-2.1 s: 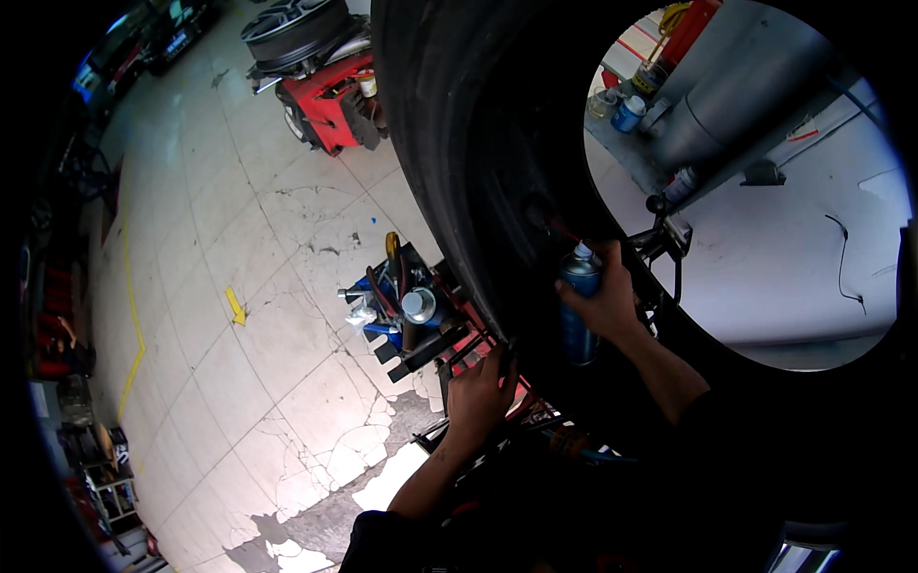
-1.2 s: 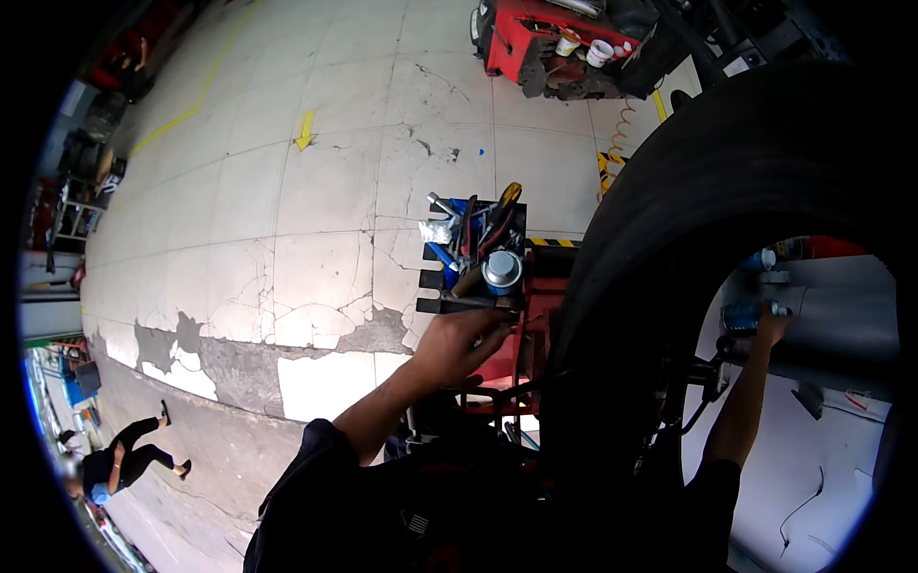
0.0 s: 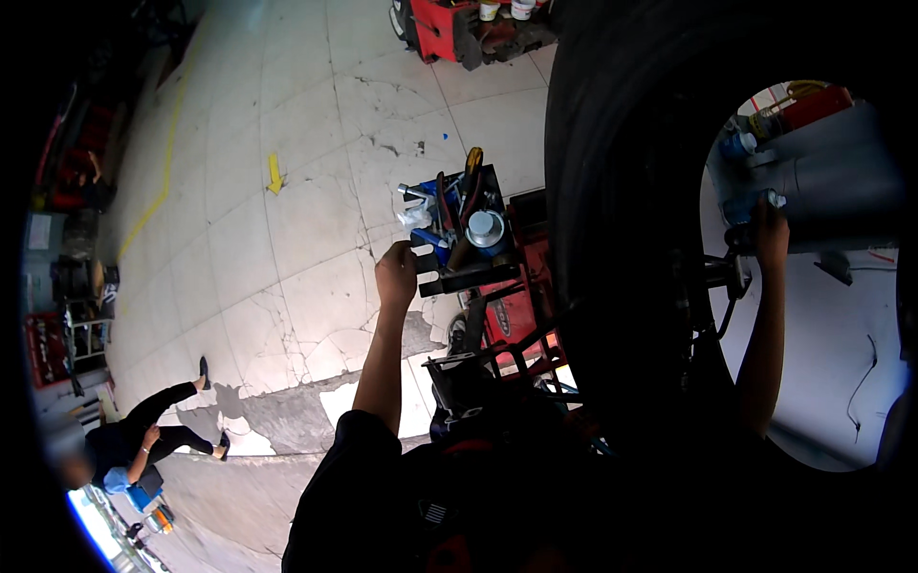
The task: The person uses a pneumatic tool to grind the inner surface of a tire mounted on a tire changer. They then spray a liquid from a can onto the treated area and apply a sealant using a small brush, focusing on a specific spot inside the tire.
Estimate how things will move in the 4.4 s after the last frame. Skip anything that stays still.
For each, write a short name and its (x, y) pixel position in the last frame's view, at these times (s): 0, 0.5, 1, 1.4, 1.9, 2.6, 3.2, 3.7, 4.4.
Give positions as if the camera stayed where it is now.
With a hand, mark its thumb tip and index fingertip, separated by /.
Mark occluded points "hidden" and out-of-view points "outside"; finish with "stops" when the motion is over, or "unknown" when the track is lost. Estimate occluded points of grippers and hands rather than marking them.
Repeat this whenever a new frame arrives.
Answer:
metal hoop scraper with dark handle: (470, 279) (482, 272) (487, 245) (658, 239) hidden hidden hidden hidden hidden
left hand: (411, 249)/(412, 244) (486, 275)/(481, 263) (567, 277)/(552, 253) (665, 288)/(659, 269) (664, 260)/(658, 262) (647, 249)/(634, 261) (630, 247)/(616, 256) (622, 257)/(606, 264) (638, 260)/(620, 265)
right hand: (761, 198)/(756, 214) (757, 215)/(752, 223) (701, 292)/(709, 253) (684, 224)/(683, 226) (662, 219)/(665, 212) (652, 199)/(660, 183) (635, 223)/(644, 202) (627, 222)/(635, 205) (630, 210)/(637, 189)

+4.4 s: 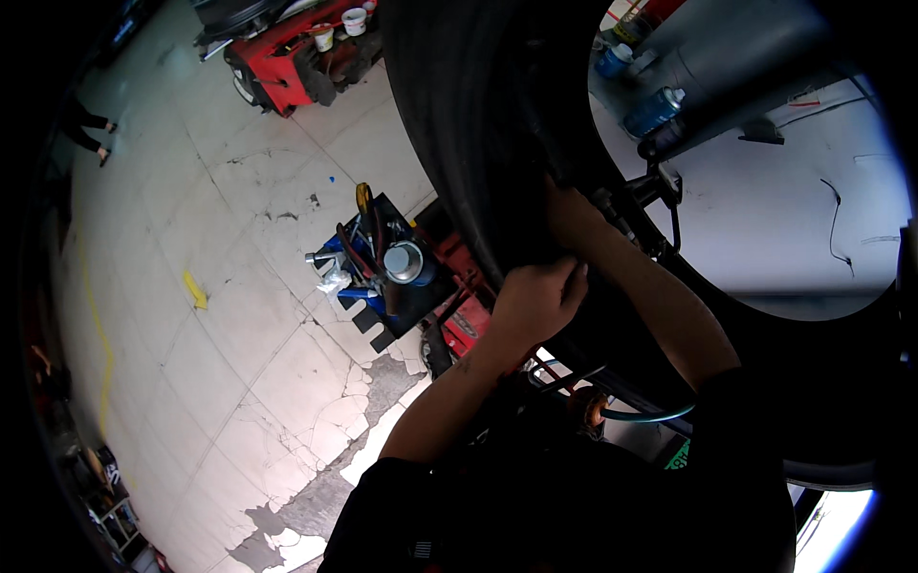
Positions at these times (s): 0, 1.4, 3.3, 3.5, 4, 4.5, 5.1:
left hand: (588, 271)/(570, 285) (615, 275)/(596, 287) (598, 273)/(583, 291) (598, 266)/(582, 284) (592, 267)/(576, 284) (601, 271)/(583, 289) (530, 534)/(531, 512)
right hand: (555, 203)/(552, 175) (577, 189)/(573, 158) (574, 205)/(551, 170) (580, 223)/(556, 190) (575, 205)/(568, 191) (577, 226)/(563, 198) (559, 383)/(527, 346)

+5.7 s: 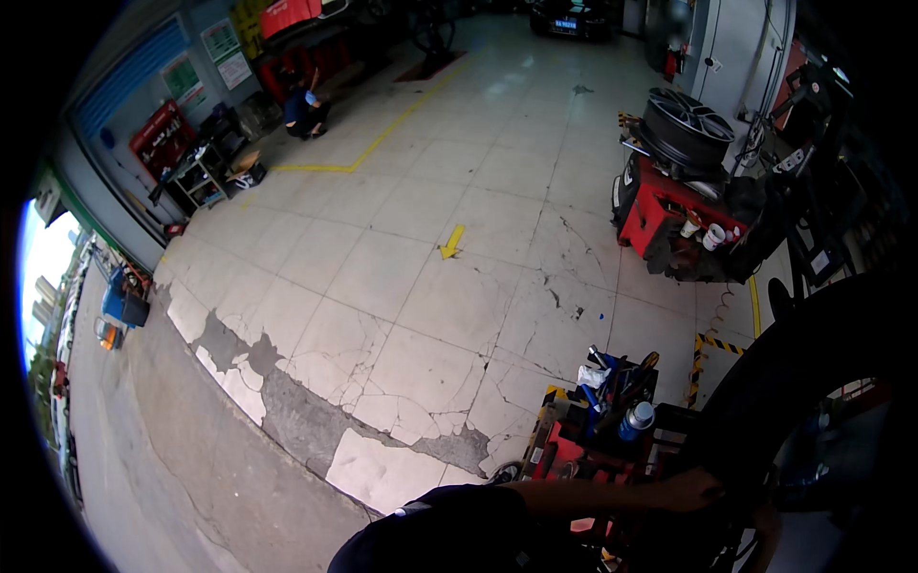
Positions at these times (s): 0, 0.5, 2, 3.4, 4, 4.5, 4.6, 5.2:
left hand: (722, 496)/(713, 499) (775, 444)/(765, 446) (739, 499)/(727, 504) (749, 446)/(739, 449) (755, 444)/(746, 446) (743, 484)/(733, 487) (745, 484)/(735, 488) (775, 458)/(765, 461)
right hand: (752, 493)/(754, 479) (809, 450)/(809, 448) (806, 455)/(811, 447) (823, 445)/(824, 441) (814, 474)/(817, 469) (823, 465)/(829, 458) (824, 469)/(830, 463) (860, 458)/(862, 459)

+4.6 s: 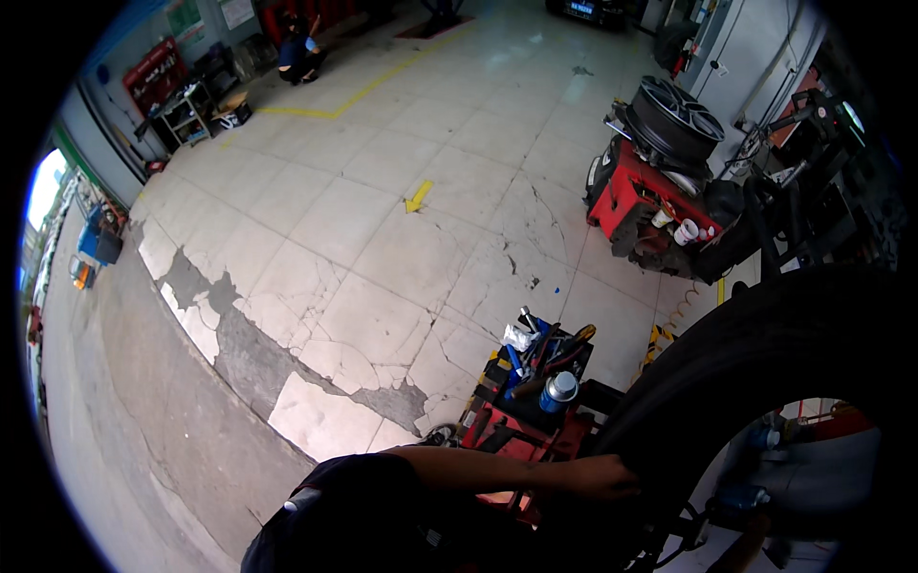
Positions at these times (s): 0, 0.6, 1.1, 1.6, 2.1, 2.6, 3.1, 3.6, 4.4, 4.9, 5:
sealant can with pale label: hidden (800, 489) (668, 568) hidden hidden hidden hidden hidden (658, 539) (600, 534) (597, 522)
metal screw cap with brush: hidden (815, 487) hidden hidden hidden hidden hidden hidden (690, 532) (642, 544) (631, 525)
left hand: (638, 493)/(627, 495) (693, 471)/(679, 471) unknown
right hand: (766, 498)/(775, 491) (812, 495)/(814, 496) (675, 551)/(685, 541) unknown

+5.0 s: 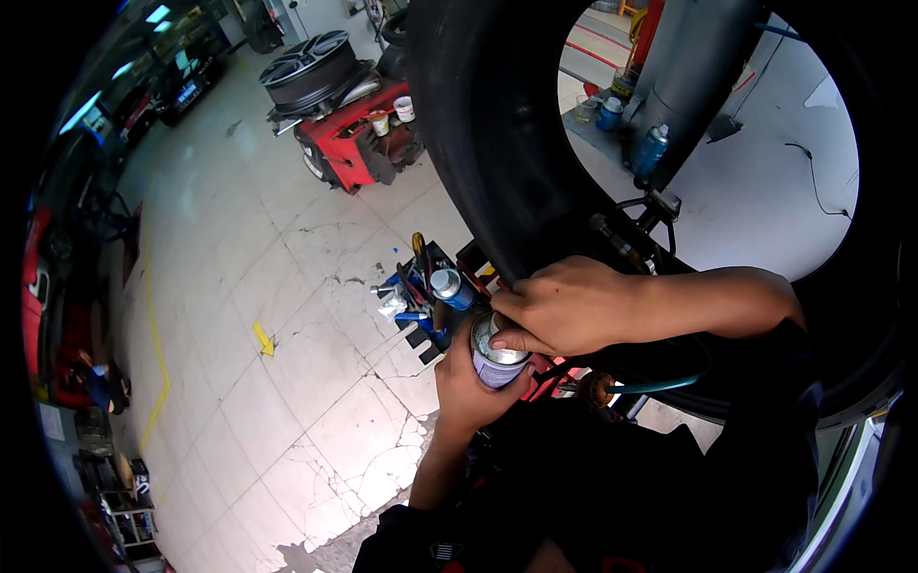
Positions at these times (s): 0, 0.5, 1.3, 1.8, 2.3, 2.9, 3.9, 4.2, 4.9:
sealant can with pale label: (499, 354) (484, 354) (436, 354) (421, 448) (376, 368) (389, 362) (460, 321) (463, 322) (469, 318)
metal screw cap with brush: (503, 328) (488, 339) (438, 348) (407, 464) (415, 371) (444, 346) (578, 173) (569, 176) (567, 186)
left hand: (530, 378)/(486, 314) (503, 391)/(476, 326) (459, 371)/(406, 329) (443, 463)/(385, 420) (409, 382)/(346, 344) (418, 377)/(360, 342) (486, 325)/(438, 307) (490, 325)/(440, 308) (493, 323)/(448, 303)
right hand: (528, 355)/(510, 316) (538, 360)/(503, 348) (465, 356)/(431, 327) (439, 474)/(390, 454) (438, 385)/(411, 384) (435, 312)/(451, 352) (569, 176)/(575, 174) (560, 187)/(571, 174) (559, 199)/(567, 186)

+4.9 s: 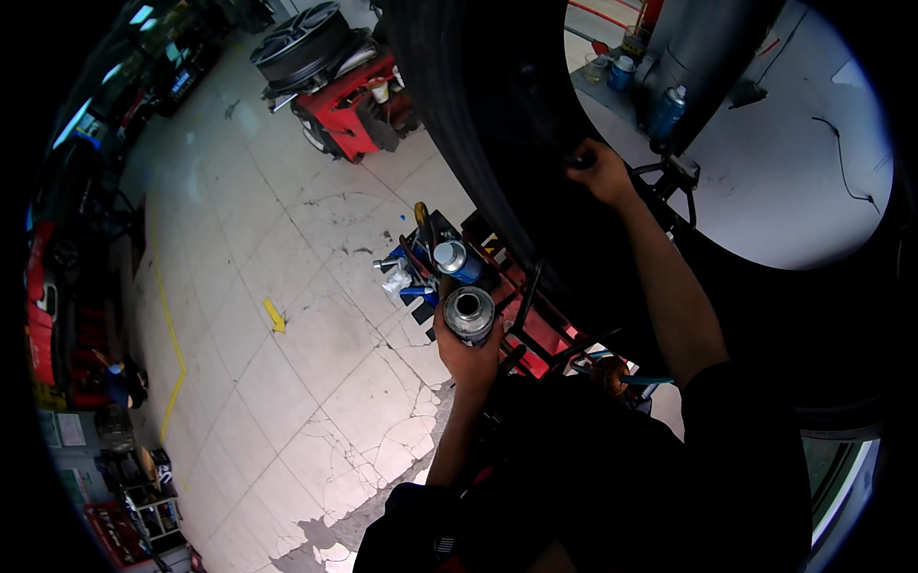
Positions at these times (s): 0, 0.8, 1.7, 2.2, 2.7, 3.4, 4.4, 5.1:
right hand: (570, 173)/(579, 159) (572, 170)/(582, 152) (574, 164)/(585, 148) (578, 167)/(586, 148) (572, 161)/(581, 147) stops

